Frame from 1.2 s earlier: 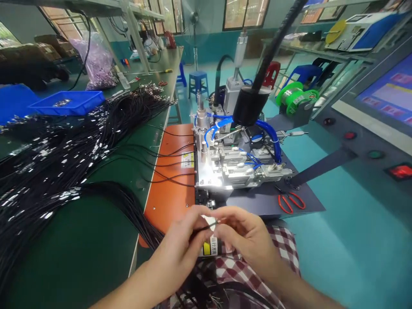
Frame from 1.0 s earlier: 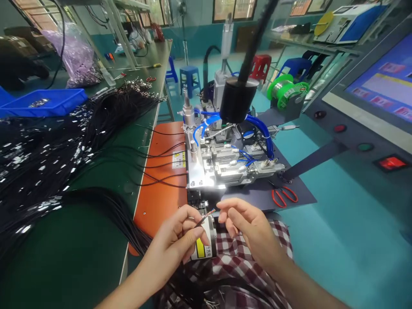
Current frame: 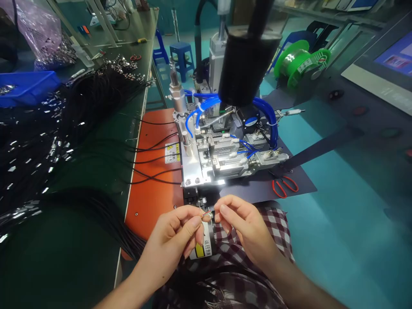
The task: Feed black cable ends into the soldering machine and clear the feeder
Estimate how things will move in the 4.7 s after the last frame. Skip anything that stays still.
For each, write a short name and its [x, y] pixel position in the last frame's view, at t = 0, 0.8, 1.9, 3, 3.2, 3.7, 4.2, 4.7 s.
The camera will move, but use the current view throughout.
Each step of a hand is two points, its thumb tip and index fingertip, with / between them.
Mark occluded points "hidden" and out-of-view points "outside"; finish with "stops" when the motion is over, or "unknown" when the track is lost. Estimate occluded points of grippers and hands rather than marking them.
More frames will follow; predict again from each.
black cable with stripped wire ends: [206, 216] [205, 218] [206, 222] [205, 225] [202, 225] [207, 222] stops
left hand: [205, 214]/[209, 226] [207, 221]/[206, 224] [209, 223]/[205, 227] [206, 223]/[206, 230] [200, 218]/[200, 236] [209, 223]/[206, 227] [213, 224]/[207, 226] [215, 227]/[209, 229]
right hand: [218, 206]/[215, 212] [216, 220]/[209, 212] [215, 227]/[207, 216] [206, 225]/[209, 234] [204, 227]/[207, 237] [211, 220]/[213, 228] [209, 211]/[212, 218] [212, 210]/[218, 220]

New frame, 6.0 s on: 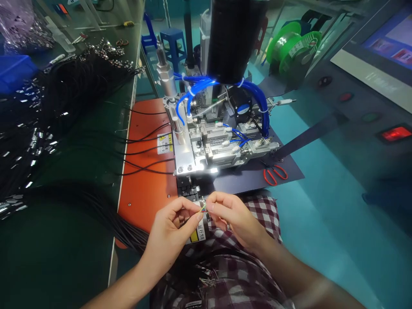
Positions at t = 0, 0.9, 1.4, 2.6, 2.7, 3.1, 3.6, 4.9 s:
left hand: [207, 213]/[201, 215] [202, 210]/[200, 217] [203, 214]/[202, 220] [208, 214]/[205, 222] [208, 214]/[204, 221] [208, 214]/[202, 219] [197, 217]/[199, 220] [203, 210]/[196, 216]
right hand: [205, 204]/[211, 212] [207, 204]/[205, 210] [204, 208]/[209, 217] [211, 210]/[211, 218] [213, 208]/[214, 218] [210, 209]/[209, 215] [205, 219]/[207, 230] [198, 216]/[204, 226]

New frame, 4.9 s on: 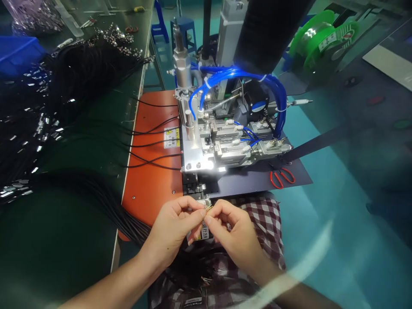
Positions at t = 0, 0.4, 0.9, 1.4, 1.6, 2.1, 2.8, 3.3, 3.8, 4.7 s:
left hand: [210, 209]/[203, 215] [210, 208]/[205, 215] [210, 209]/[205, 215] [211, 211]/[206, 216] [211, 211]/[206, 216] [211, 208]/[208, 216] [212, 212]/[205, 222] [211, 211]/[205, 219] [211, 210]/[205, 219] [213, 214]/[209, 221]
right hand: [205, 215]/[210, 225] [211, 205]/[210, 203] [213, 200]/[216, 209] [212, 204]/[212, 211] [212, 204]/[213, 211] [214, 204]/[219, 213] [212, 209]/[212, 215] [212, 208]/[213, 213] [215, 212]/[216, 219] [215, 209]/[212, 210]

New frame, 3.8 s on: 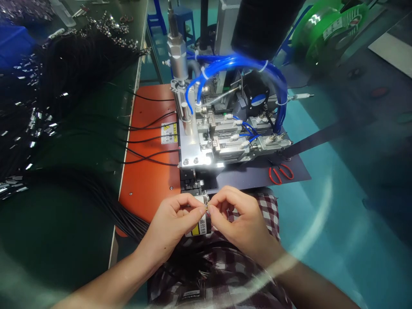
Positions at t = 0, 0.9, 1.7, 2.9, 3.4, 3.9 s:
right hand: [212, 208]/[213, 215] [212, 204]/[209, 206] [210, 208]/[211, 210] [209, 204]/[211, 210] [211, 204]/[211, 213] [210, 213]/[210, 219]

